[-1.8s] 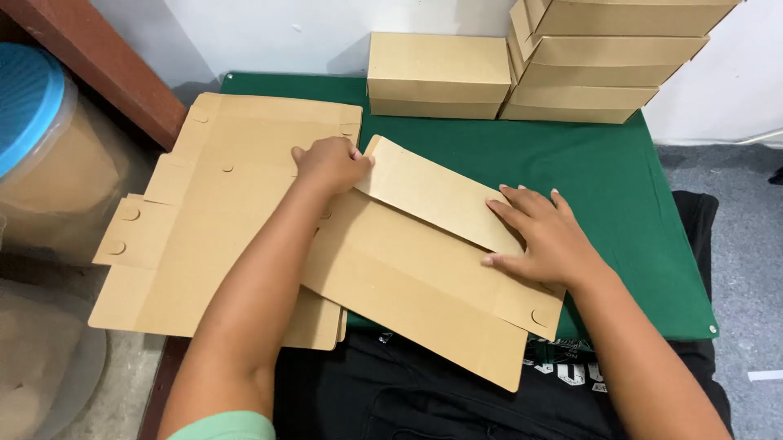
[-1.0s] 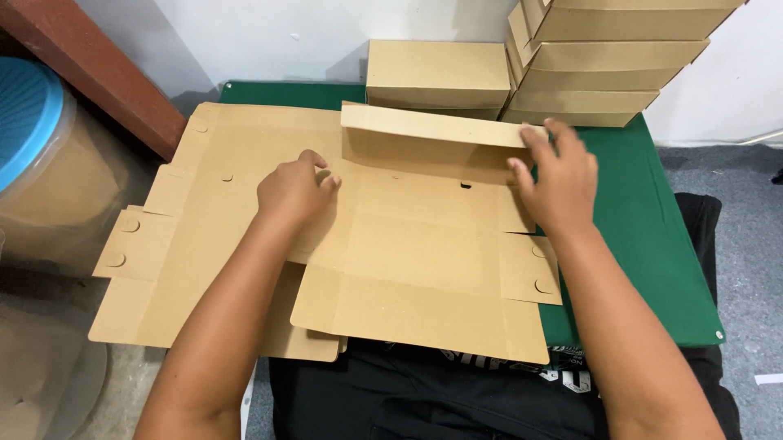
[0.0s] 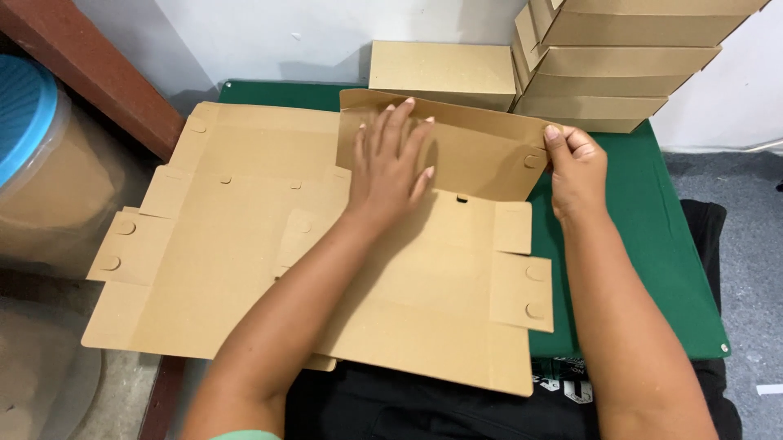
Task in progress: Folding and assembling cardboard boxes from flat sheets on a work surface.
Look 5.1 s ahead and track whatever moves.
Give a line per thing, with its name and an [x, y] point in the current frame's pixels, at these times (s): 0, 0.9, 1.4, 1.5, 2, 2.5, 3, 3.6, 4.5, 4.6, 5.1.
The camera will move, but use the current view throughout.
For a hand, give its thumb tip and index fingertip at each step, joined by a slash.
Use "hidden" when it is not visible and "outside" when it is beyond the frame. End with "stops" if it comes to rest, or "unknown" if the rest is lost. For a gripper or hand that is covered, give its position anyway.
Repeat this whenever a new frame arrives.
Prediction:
brown die-cut cardboard box blank: [414, 244] [412, 261] [423, 260] [426, 259] [422, 265] [430, 254] [443, 252] [440, 256] [439, 259] [441, 262] [443, 278]
left hand: [427, 171]/[429, 124] [412, 132]/[412, 132] [384, 126]/[384, 112] [358, 115]/[358, 106] [342, 115]/[376, 127] [395, 109]/[395, 129] [375, 133]/[395, 128] [383, 183]/[380, 178] [397, 131]/[385, 124] [403, 120]/[396, 129] [405, 162]/[394, 127]
right hand: [549, 128]/[540, 130] [512, 140]/[510, 129] [519, 132]/[506, 134] [525, 128]/[514, 135] [525, 135]/[503, 154] [537, 134]/[531, 162] [551, 132]/[537, 160] [546, 136]/[529, 159] [543, 140]/[533, 167] [544, 139]/[534, 166] [498, 166]/[516, 152]

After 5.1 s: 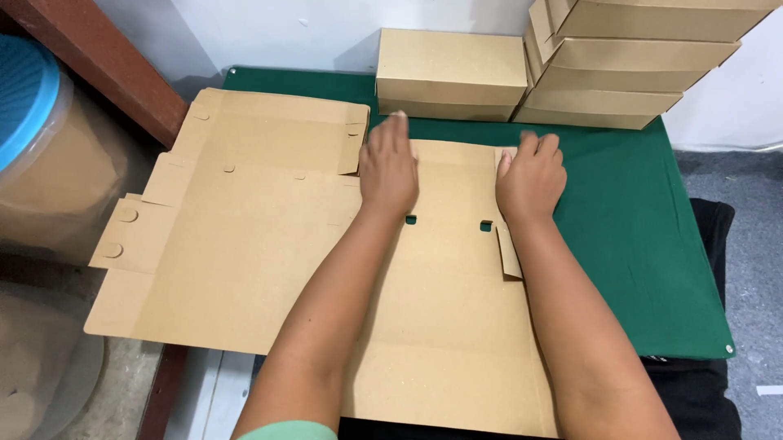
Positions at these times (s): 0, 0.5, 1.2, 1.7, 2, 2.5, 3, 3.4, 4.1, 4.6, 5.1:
brown die-cut cardboard box blank: [447, 271] [447, 276] [448, 271] [449, 271] [448, 270] [451, 273] [451, 274] [452, 263] [421, 179] [423, 181] [435, 187]
left hand: [411, 153]/[402, 116] [434, 162]/[420, 137] [442, 168]/[421, 137] [445, 166]/[423, 136] [445, 167]/[423, 136] [414, 148]/[408, 114] [396, 206]/[369, 186] [394, 194]/[377, 178] [348, 155]/[323, 117] [299, 150]/[305, 153] [338, 138]/[373, 134]
right hand: [506, 159]/[525, 144] [498, 153]/[508, 155] [460, 203]/[483, 164] [489, 175]/[525, 137] [454, 201]/[488, 160] [474, 197]/[495, 153] [515, 231]/[530, 224] [534, 210]/[547, 194] [550, 200]/[550, 201] [549, 196]/[555, 186] [531, 180]/[519, 164]

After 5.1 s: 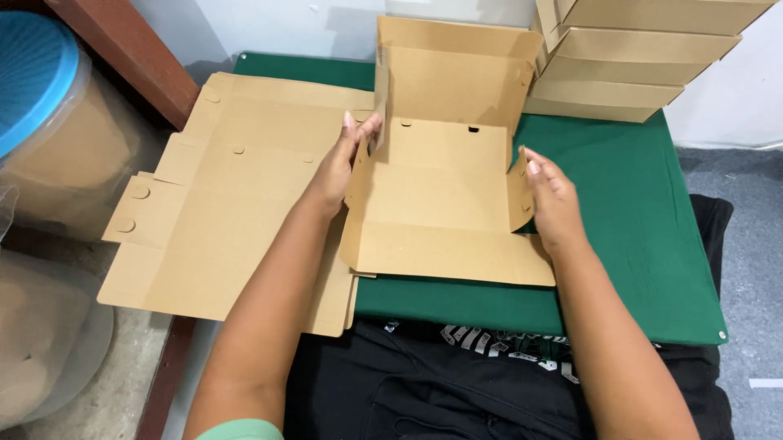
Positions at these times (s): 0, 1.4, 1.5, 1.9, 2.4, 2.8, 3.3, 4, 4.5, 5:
left hand: [349, 116]/[382, 116] [425, 192]/[419, 166] [425, 193]/[419, 165] [427, 191]/[420, 164] [425, 191]/[419, 164] [431, 195]/[420, 163] [439, 203]/[429, 165] [437, 198]/[423, 154] [439, 197]/[436, 162] [492, 224]/[468, 209]
right hand: [533, 164]/[522, 150] [538, 194]/[543, 196] [542, 214]/[549, 225] [534, 194]/[523, 195] [475, 194]/[483, 158] unknown

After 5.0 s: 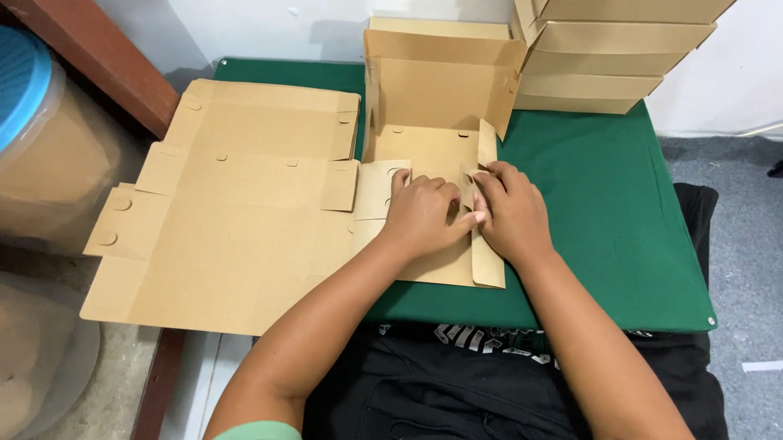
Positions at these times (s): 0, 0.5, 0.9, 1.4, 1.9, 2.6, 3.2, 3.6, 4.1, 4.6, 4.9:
left hand: [477, 221]/[453, 207] [463, 264]/[451, 228] [518, 302]/[478, 273] [488, 281]/[477, 264] [353, 204]/[356, 162] [316, 178]/[334, 171] [396, 228]/[377, 220] [376, 232]/[381, 203] [390, 193]/[354, 139] [387, 170]/[390, 148] [396, 162]/[382, 133]
right hand: [477, 195]/[477, 179] [478, 196]/[477, 180] [485, 196]/[496, 150] [536, 188]/[542, 135] [554, 187]/[541, 159] [540, 192]/[537, 167] [547, 187]/[544, 184] [519, 205]/[523, 181] [524, 193]/[536, 154] [480, 180]/[483, 154] [482, 179]/[483, 153]

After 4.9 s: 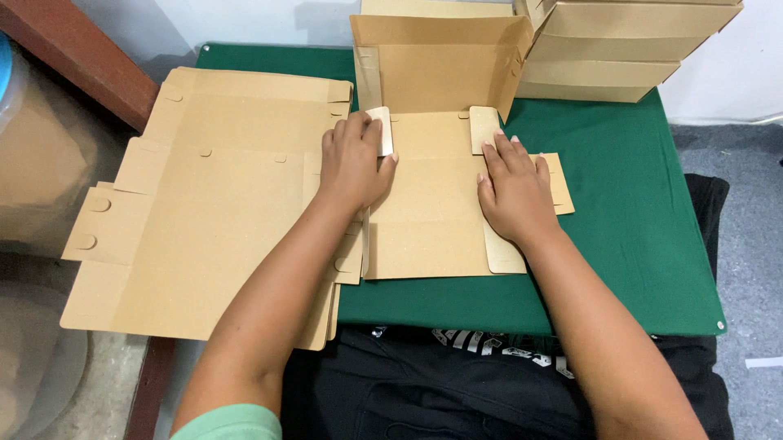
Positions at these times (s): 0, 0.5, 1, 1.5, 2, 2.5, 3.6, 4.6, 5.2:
brown die-cut cardboard box blank: [432, 156] [432, 158] [428, 157] [427, 157] [428, 157] [427, 161] [424, 169] stops
left hand: [391, 158]/[377, 126] [402, 144]/[395, 109] [324, 104]/[342, 73] [343, 106]/[329, 123] [361, 121]/[352, 105] [372, 121]/[349, 101] [328, 111]/[308, 97] [397, 201]/[378, 163] [382, 184]/[383, 156]

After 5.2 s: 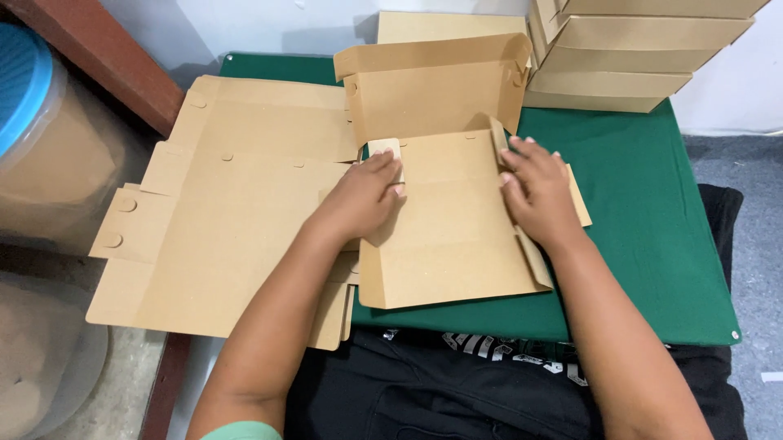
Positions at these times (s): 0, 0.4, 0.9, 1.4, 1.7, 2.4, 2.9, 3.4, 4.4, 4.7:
brown die-cut cardboard box blank: [440, 178] [443, 181] [443, 181] [443, 185] [446, 184] [449, 175] [452, 173] [452, 168] [464, 154] [459, 153]
left hand: [397, 189]/[399, 163] [334, 195]/[344, 170] [356, 239]/[344, 214] [371, 306]/[382, 281] [376, 239]/[365, 244] [387, 225]/[379, 179] [390, 213]/[385, 180] [409, 202]/[440, 187] [538, 194]/[515, 207] [532, 186]/[516, 202]
right hand: [507, 178]/[502, 155] [602, 180]/[596, 167] [589, 197]/[591, 185] [542, 253]/[551, 237] [546, 233]/[536, 235] [538, 220]/[534, 209] [536, 233]/[537, 177] [580, 192]/[585, 185] [542, 181]/[546, 203] [548, 180]/[548, 198]

